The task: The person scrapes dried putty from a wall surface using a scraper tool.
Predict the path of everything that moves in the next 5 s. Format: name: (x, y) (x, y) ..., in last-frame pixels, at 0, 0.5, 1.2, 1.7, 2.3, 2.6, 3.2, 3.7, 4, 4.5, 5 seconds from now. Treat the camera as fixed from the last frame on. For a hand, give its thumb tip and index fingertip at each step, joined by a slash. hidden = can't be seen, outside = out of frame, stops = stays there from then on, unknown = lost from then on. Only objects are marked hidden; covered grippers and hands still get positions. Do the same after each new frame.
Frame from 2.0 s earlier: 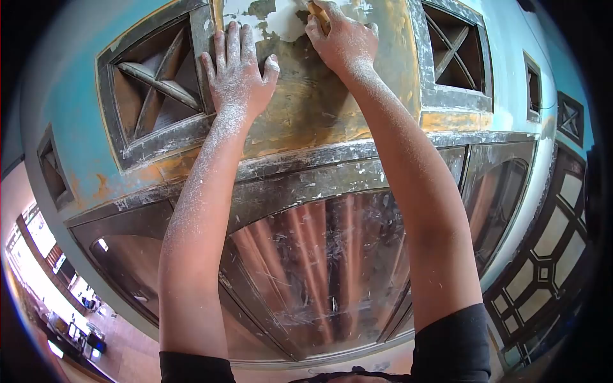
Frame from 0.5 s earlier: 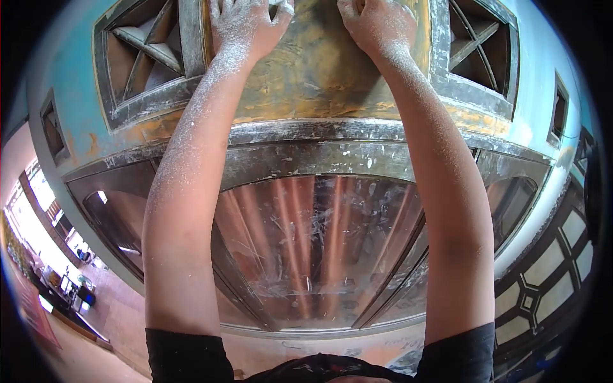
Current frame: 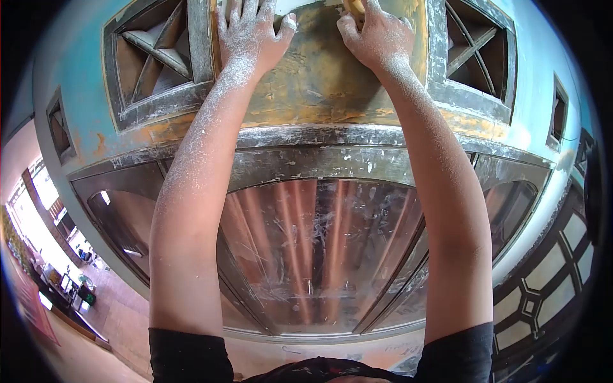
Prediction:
metal scraper with wooden handle: (352, 5) (353, 29) outside outside outside (340, 17) (332, 41) (275, 9) (249, 3) outside (277, 3)
left hand: (284, 18)/outside (286, 46)/(273, 9) (297, 8)/outside (323, 13)/outside (320, 26)/outside (323, 64)/(319, 26) (349, 70)/(329, 55) (283, 31)/(264, 18) (253, 24)/(232, 11) (269, 26)/(263, 2) (266, 26)/(237, 18)
right hand: (347, 17)/outside (355, 59)/(363, 34) (399, 11)/outside (385, 3)/outside (356, 8)/outside (351, 48)/(358, 22) (354, 91)/(346, 54) (406, 66)/(414, 36) (399, 72)/(408, 41) unknown

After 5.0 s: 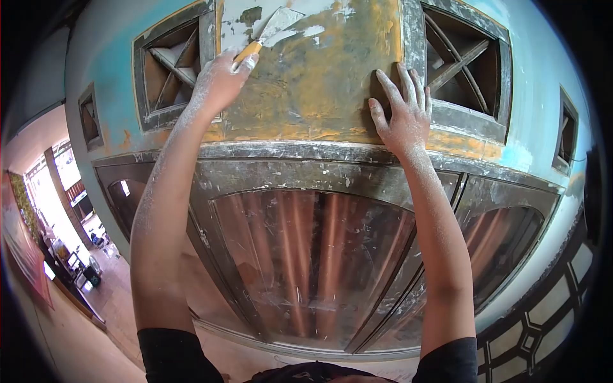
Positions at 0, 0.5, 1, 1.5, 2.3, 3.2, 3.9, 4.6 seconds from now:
metal scraper with wooden handle: (265, 36) (243, 26) (247, 12) (256, 27) (242, 25) hidden outside outside
left hand: (254, 58)/(236, 49) (237, 42)/(229, 31) (244, 26)/(235, 14) (252, 46)/(241, 26) (240, 46)/(226, 34) outside outside outside
right hand: (373, 100)/(381, 71) (373, 96)/(380, 69) (361, 65)/(370, 38) (364, 65)/(371, 40) (367, 66)/(372, 42) (367, 67)/(373, 42) (366, 70)/(374, 44) (367, 74)/(374, 49)

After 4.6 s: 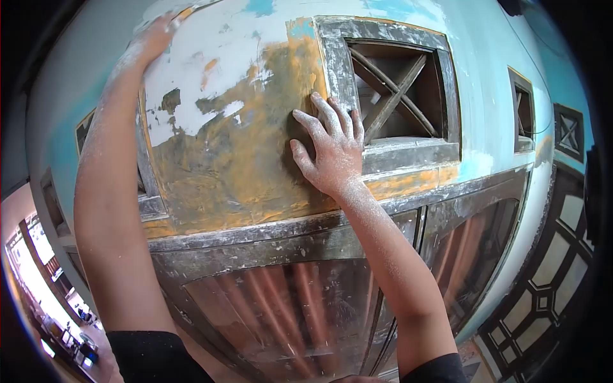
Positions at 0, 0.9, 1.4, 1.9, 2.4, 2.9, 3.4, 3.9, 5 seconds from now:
metal scraper with wooden handle: (194, 10) (248, 6) (286, 8) (284, 13) (306, 14) (319, 13) (216, 47) (174, 108) (346, 11)
left hand: (175, 21)/(172, 10) (287, 2)/outside (268, 9)/(277, 4) (253, 24)/(256, 10) (279, 23)/(276, 9) (294, 23)/(293, 4) (192, 68)/(188, 48) (164, 137)/(163, 112) (186, 124)/(180, 103)
right hand: (297, 142)/(299, 112) (297, 143)/(300, 112) (298, 142)/(300, 112) (296, 143)/(299, 112) (297, 144)/(300, 114) (298, 143)/(300, 113) (300, 140)/(301, 113) (299, 139)/(301, 111) (346, 42)/(366, 29)

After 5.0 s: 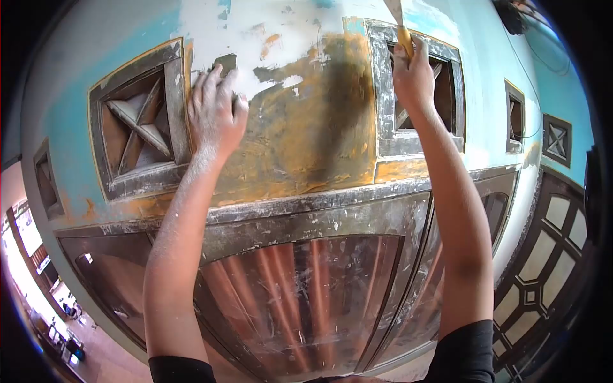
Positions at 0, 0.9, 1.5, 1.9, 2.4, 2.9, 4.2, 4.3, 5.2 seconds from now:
metal scraper with wooden handle: (399, 21) outside (284, 11) (272, 15) (293, 126) (297, 160) (320, 217) (319, 193) (366, 218)
left hand: (242, 88)/(239, 67) (250, 103)/(245, 68) (252, 105)/(242, 71) (252, 115)/(244, 79) (250, 142)/(239, 105) (249, 160)/(237, 124) stops
right hand: (398, 45)/(410, 38) (332, 2)/outside (282, 27)/(287, 13) (270, 34)/(277, 16) (294, 157)/(298, 134) (294, 188)/(302, 167) (313, 245)/(325, 226) (311, 227)/(323, 205) (361, 247)/(369, 228)

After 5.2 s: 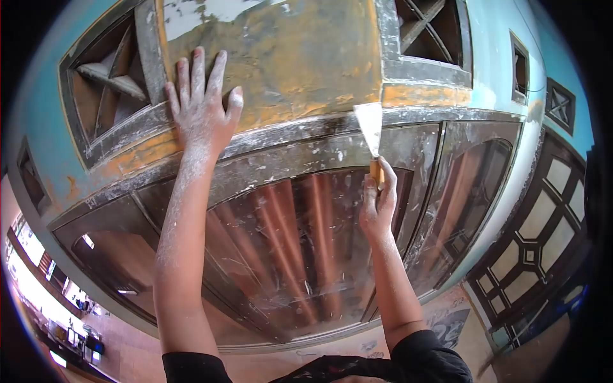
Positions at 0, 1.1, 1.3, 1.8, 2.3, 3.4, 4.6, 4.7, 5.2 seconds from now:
metal scraper with wooden handle: (374, 147) (458, 114) (459, 112) (479, 107) (482, 111) (495, 103) (491, 106) (493, 104) (478, 101)
left hand: (233, 88)/(222, 51) (431, 112)/(444, 91) (435, 111)/(448, 93) unknown
right hand: (370, 181)/(378, 159) (450, 126)/(459, 111) (455, 128)/(464, 111) (477, 112)/(481, 103) (482, 116)/(483, 112) (495, 106)/(491, 106) (492, 110)/(488, 108) (494, 110)/(490, 110) (484, 108)/(480, 98)

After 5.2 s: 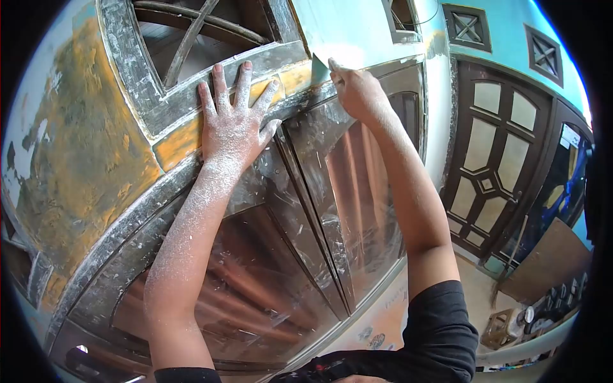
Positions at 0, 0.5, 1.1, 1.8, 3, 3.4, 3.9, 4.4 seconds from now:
metal scraper with wooden handle: (329, 69) (331, 54) (325, 61) (323, 84) (95, 105) (69, 84) (58, 131) (68, 123)
right hand: (339, 74)/(332, 63) (336, 59)/(334, 50) (326, 73)/(319, 49) (325, 94)/(323, 75) (102, 112)/(89, 99) (81, 83)/(59, 86) (74, 129)/(52, 138) (85, 127)/(62, 130)

